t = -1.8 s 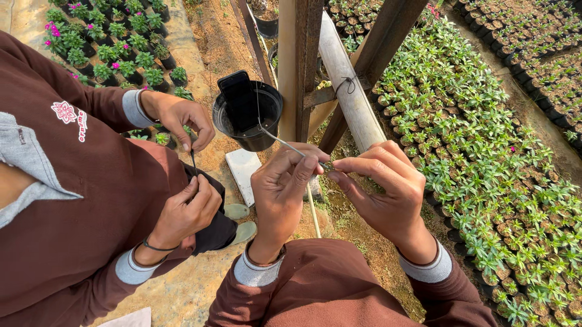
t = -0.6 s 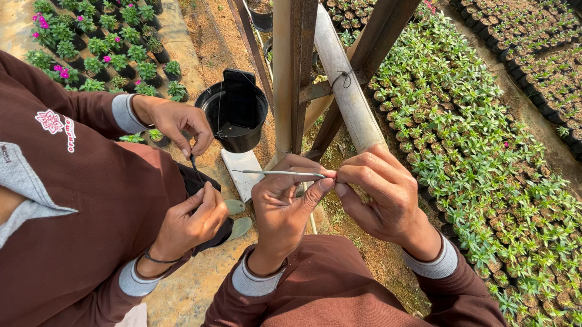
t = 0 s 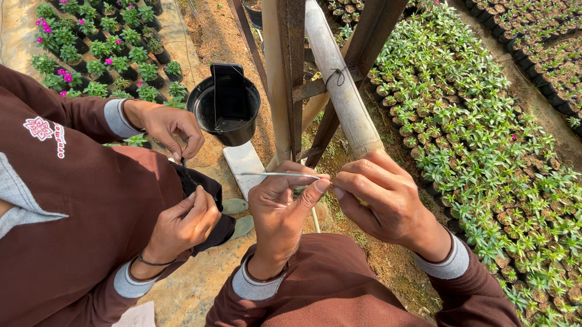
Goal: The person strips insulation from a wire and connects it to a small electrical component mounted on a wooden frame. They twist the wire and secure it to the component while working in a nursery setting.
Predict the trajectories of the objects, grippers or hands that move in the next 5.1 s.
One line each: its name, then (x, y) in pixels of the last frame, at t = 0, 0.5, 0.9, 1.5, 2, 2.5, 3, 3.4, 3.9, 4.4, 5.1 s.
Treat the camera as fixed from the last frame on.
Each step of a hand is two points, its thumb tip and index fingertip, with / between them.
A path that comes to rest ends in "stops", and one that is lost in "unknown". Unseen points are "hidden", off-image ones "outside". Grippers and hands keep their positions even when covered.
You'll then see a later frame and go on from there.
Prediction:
short grey insulated wire: (285, 174) (289, 159) (289, 166) (293, 174) (290, 173) (296, 162) (290, 153) (337, 170) (340, 180) (349, 174) (280, 207)
left hand: (323, 185)/(320, 180) (311, 169)/(311, 163) (319, 173)/(318, 164) (329, 171)/(326, 162) (325, 171)/(322, 163) (327, 169)/(331, 168) (333, 175)/(329, 158) (329, 179)/(331, 164) (330, 188)/(335, 177) (342, 188)/(343, 172) (307, 192)/(304, 178)
right hand: (337, 190)/(336, 180) (342, 179)/(347, 169) (334, 177)/(339, 163) (337, 174)/(340, 168) (338, 178)/(342, 166) (346, 170)/(353, 160) (345, 172)/(350, 162) (344, 178)/(349, 168) (349, 182)/(354, 173) (361, 175)/(365, 168) (336, 173)/(342, 163)

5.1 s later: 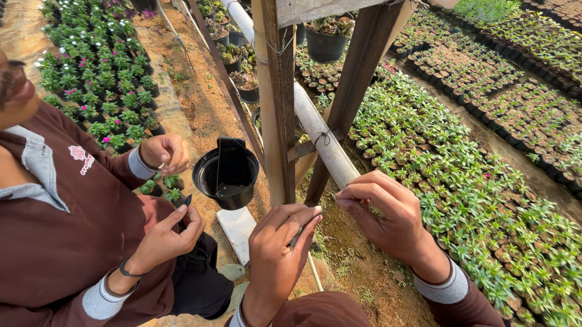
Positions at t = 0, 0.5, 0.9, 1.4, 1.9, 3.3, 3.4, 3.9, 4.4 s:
short grey insulated wire: (296, 235) (329, 183) (377, 143) (388, 145) (386, 129) outside outside outside outside
left hand: (318, 220)/(315, 208) (313, 194)/(312, 175) (336, 127)/(345, 102) outside outside outside outside outside outside
right hand: (340, 202)/(345, 193) (348, 186)/(356, 178) (434, 146)/(443, 146) (441, 137)/(449, 131) (435, 122)/(441, 116) outside outside outside outside

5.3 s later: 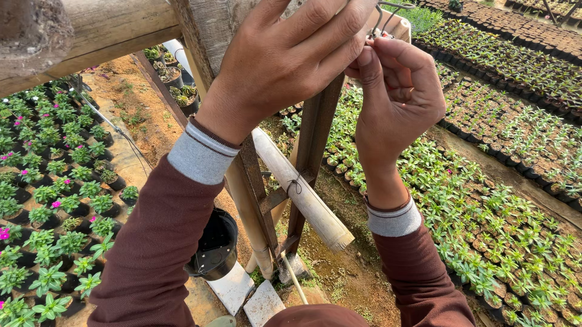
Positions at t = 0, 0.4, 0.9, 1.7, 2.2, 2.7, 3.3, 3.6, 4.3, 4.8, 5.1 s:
short grey insulated wire: (369, 38) (372, 39) (372, 36) (362, 41) (361, 44) (365, 44) hidden hidden (352, 29) (360, 39) (357, 42)
left hand: (326, 54)/(341, 32) (326, 58)/(338, 38) (323, 59)/(336, 36) (319, 56)/(339, 30) (324, 54)/(342, 22) (328, 55)/(341, 26) (326, 51)/(345, 20) (317, 55)/(330, 34) (315, 55)/(327, 40) (316, 54)/(332, 40) (316, 52)/(327, 43)
right hand: (368, 52)/(380, 43) (375, 51)/(381, 45) (380, 41)/(385, 44) (371, 38)/(377, 41) (368, 44)/(373, 41) (374, 42)/(382, 40) (358, 44)/(366, 42) (358, 43)/(366, 44) (354, 43)/(362, 43) (367, 41)/(372, 42) (363, 43)/(369, 46)

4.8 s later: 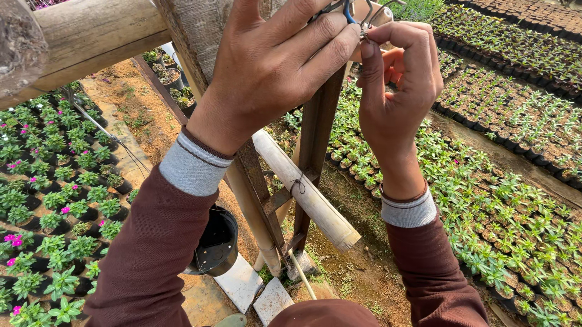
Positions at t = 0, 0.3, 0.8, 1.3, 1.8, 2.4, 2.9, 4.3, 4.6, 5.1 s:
left hand: (316, 53)/(333, 38) (316, 51)/(327, 41) (308, 48)/(317, 43) (303, 44)/(310, 43) (311, 40)/(320, 26) (307, 43)/(314, 29) (316, 32)/(326, 18) (319, 37)/(330, 9) (315, 35)/(325, 13) (319, 34)/(324, 12)
right hand: (369, 37)/(375, 37) (365, 39)/(371, 42) (353, 43)/(359, 34) (349, 35)/(348, 36) (351, 36)/(349, 41) (351, 45)/(352, 35) (355, 34)/(356, 23) (352, 33)/(357, 26) (347, 32)/(351, 18) (346, 34)/(368, 38)

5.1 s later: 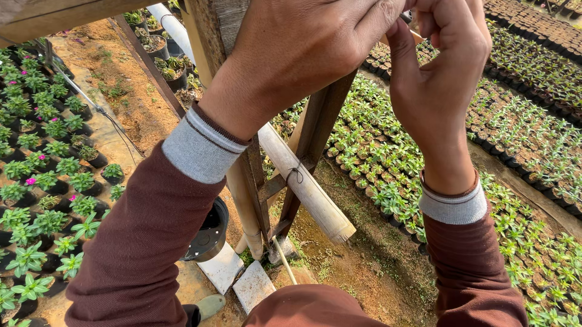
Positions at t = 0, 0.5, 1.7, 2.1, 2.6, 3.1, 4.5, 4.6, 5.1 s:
right hand: (390, 22)/(415, 28) (389, 36)/(413, 28) (402, 8)/(400, 11) (396, 24)/(404, 16) (400, 18)/(406, 15) (404, 19)/(411, 29) (364, 160)/(367, 159) (360, 172)/(363, 173) (317, 279)/(314, 278)

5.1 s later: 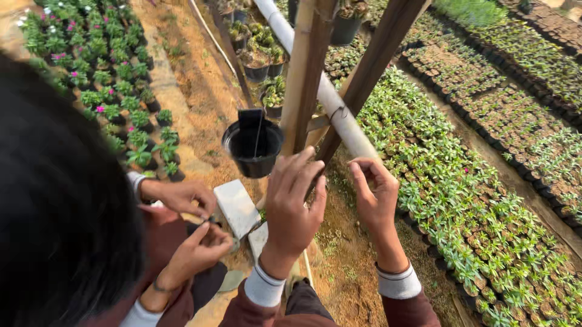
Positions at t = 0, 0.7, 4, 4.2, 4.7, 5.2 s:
left hand: (322, 174)/(318, 157) (236, 163)/(241, 169) (246, 146)/(246, 139) (270, 145)/(268, 142) (244, 148)/(246, 149) (239, 158)/(237, 162)
right hand: (355, 165)/(352, 165) (417, 94)/(405, 82) (568, 33)/(541, 20) (476, 57)/(472, 47) (407, 88)/(406, 83) (410, 94)/(408, 90)

